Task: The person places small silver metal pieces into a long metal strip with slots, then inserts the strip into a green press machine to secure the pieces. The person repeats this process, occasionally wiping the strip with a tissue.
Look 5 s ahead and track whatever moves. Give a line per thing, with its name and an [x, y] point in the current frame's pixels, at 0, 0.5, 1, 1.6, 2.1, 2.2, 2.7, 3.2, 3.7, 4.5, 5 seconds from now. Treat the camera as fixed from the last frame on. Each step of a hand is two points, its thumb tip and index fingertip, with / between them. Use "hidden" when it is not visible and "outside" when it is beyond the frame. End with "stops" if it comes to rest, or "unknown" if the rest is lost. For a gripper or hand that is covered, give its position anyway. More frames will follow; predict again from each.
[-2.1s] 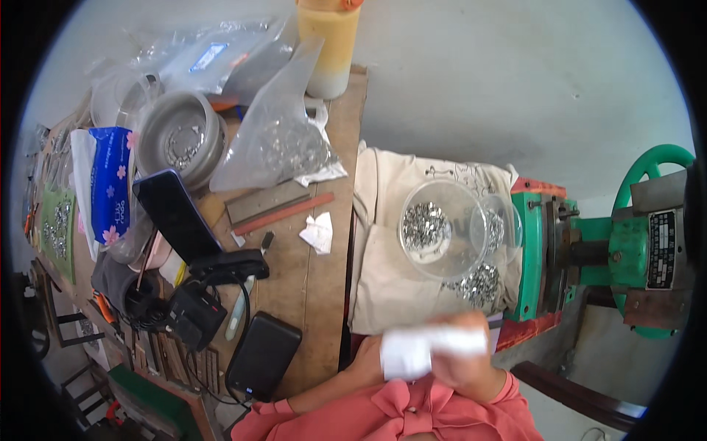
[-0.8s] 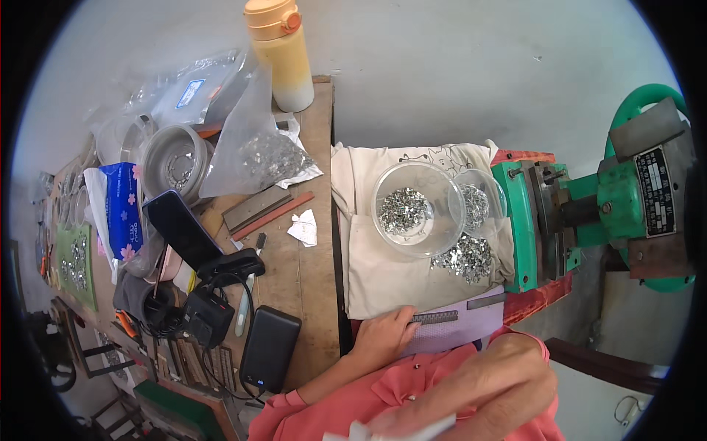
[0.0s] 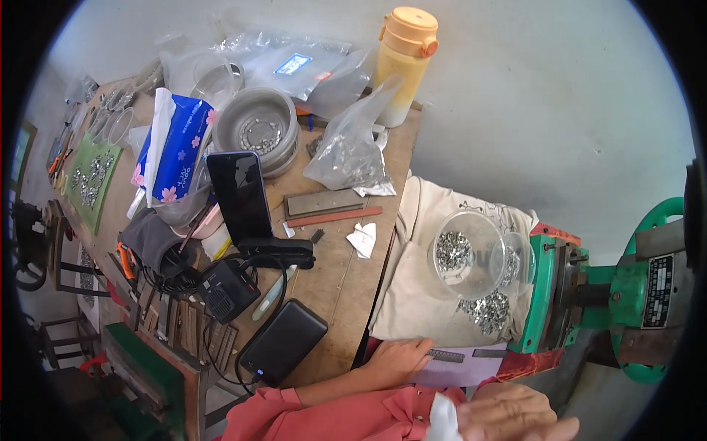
white tissue: [443, 419] [431, 348] [422, 306] [342, 281] stops
left hand: [429, 360]/[427, 346] [428, 361]/[425, 347] [426, 359]/[423, 346] [409, 352]/[418, 336] [416, 358]/[419, 343] [415, 357]/[417, 342] [423, 348]/[425, 336] [445, 308]/[447, 303] [441, 316]/[441, 310] [421, 363]/[428, 350] [418, 362]/[431, 350]
right hand: outside outside [436, 306]/[439, 292] [356, 274]/[357, 257] [479, 329]/[481, 322] [475, 326]/[478, 321] [463, 317]/[468, 314] [457, 346]/[464, 343] [441, 363]/[449, 359] [464, 368]/[477, 353] [482, 366]/[489, 355]

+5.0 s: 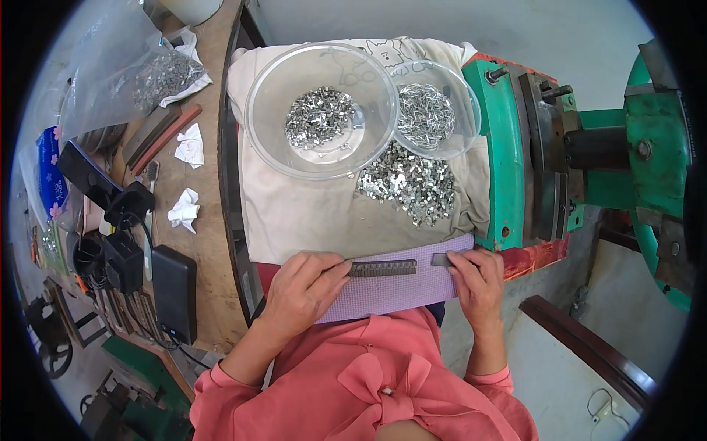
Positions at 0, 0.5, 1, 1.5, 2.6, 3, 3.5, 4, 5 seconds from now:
long slotted metal strip: [377, 268] [377, 268] [368, 268] [361, 269] [381, 258] [378, 259] [375, 259] [381, 258] [368, 258]
flat dark metal bar: [453, 259] [464, 259] [478, 259] stops
left hand: [343, 281]/[347, 265] [340, 278]/[343, 273] [342, 280]/[342, 275] [344, 278]/[343, 273] [352, 271]/[355, 252] [355, 269]/[357, 260] [354, 266]/[355, 257] [352, 203]/[353, 193] [340, 208]/[338, 201]
right hand: [450, 271]/[453, 255] [408, 235]/[406, 224] [386, 228]/[389, 220] [375, 277]/[375, 263] [398, 224]/[398, 215] [387, 225]/[392, 219] [392, 253]/[396, 244] [389, 227]/[392, 220] [383, 262]/[386, 254]

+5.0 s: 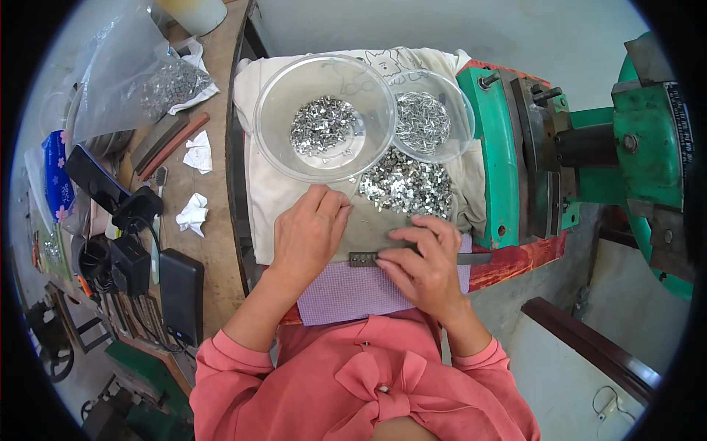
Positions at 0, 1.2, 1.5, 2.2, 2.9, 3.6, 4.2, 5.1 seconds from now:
long slotted metal strip: [370, 259] [377, 259] [382, 259] stops
left hand: [343, 212]/[341, 205] [362, 267]/[359, 258] [362, 269]/[360, 255] [355, 273]/[355, 258] [367, 267]/[367, 257] [364, 210]/[366, 203] [325, 220]/[329, 210] [343, 234]/[342, 228]
right hand: [385, 263]/[388, 255] [394, 252]/[395, 244] [390, 212]/[390, 203] [398, 232]/[401, 225] [405, 246]/[408, 234] [409, 231]/[411, 222] [398, 231]/[400, 225] [413, 242]/[417, 234]

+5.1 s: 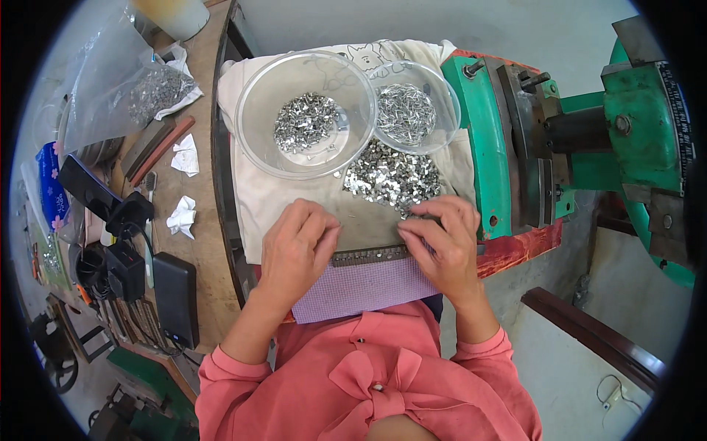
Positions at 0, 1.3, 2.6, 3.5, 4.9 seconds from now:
long slotted metal strip: [372, 255] [393, 253] [369, 258] [384, 255] [370, 259]
left hand: [332, 231]/[329, 225] [384, 264]/[381, 249] [361, 273]/[356, 256] [374, 265]/[373, 258] [353, 274]/[351, 261]
right hand: [403, 236]/[406, 227] [388, 215]/[386, 205] [386, 218]/[389, 208] [403, 263]/[403, 253] [396, 268]/[390, 258]

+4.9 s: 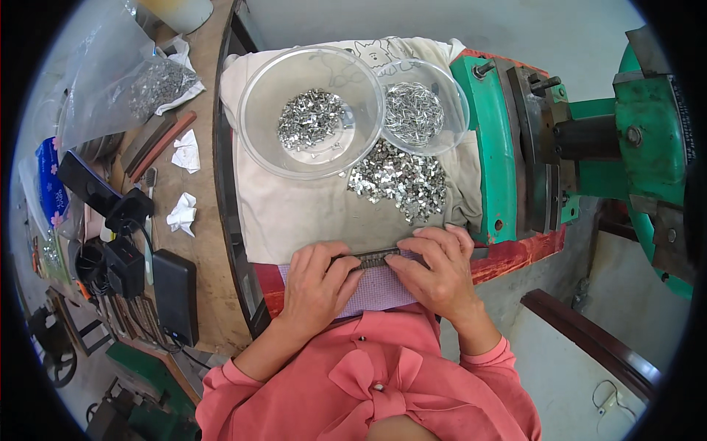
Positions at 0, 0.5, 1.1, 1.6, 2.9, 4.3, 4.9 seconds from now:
long slotted metal strip: [372, 259] [371, 259] [361, 260] [363, 259] [355, 260] [359, 259] [366, 253]
left hand: [355, 274]/[353, 261] [352, 269]/[353, 260] [339, 269]/[341, 263] [335, 271]/[338, 265] [331, 276]/[324, 262] [330, 276]/[327, 256] [331, 266]/[333, 249]
right hand: [399, 268]/[393, 258] [378, 232]/[378, 224] [363, 225]/[366, 216] [395, 202]/[399, 195] [392, 263]/[393, 255] [393, 266]/[390, 258] [399, 262]/[402, 245]

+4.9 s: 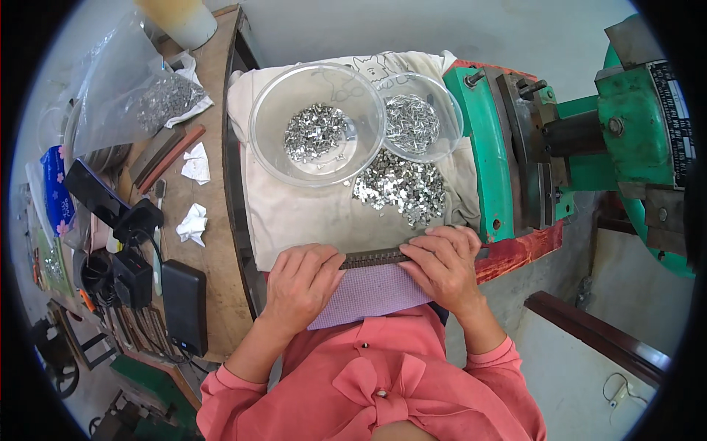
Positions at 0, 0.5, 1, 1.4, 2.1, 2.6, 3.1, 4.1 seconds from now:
long slotted metal strip: [371, 259] [372, 252] [370, 250] [369, 252] [369, 248] stops
left hand: [338, 272]/[340, 256] [338, 267]/[339, 247] [337, 267]/[338, 247] [336, 267]/[336, 247] stops
right hand: [403, 267]/[406, 250] [410, 258]/[415, 243] [416, 145]/[419, 128] [395, 137]/[394, 125] [395, 130]/[396, 127] [390, 129]/[389, 117] [393, 126]/[392, 120] [390, 124]/[388, 114]

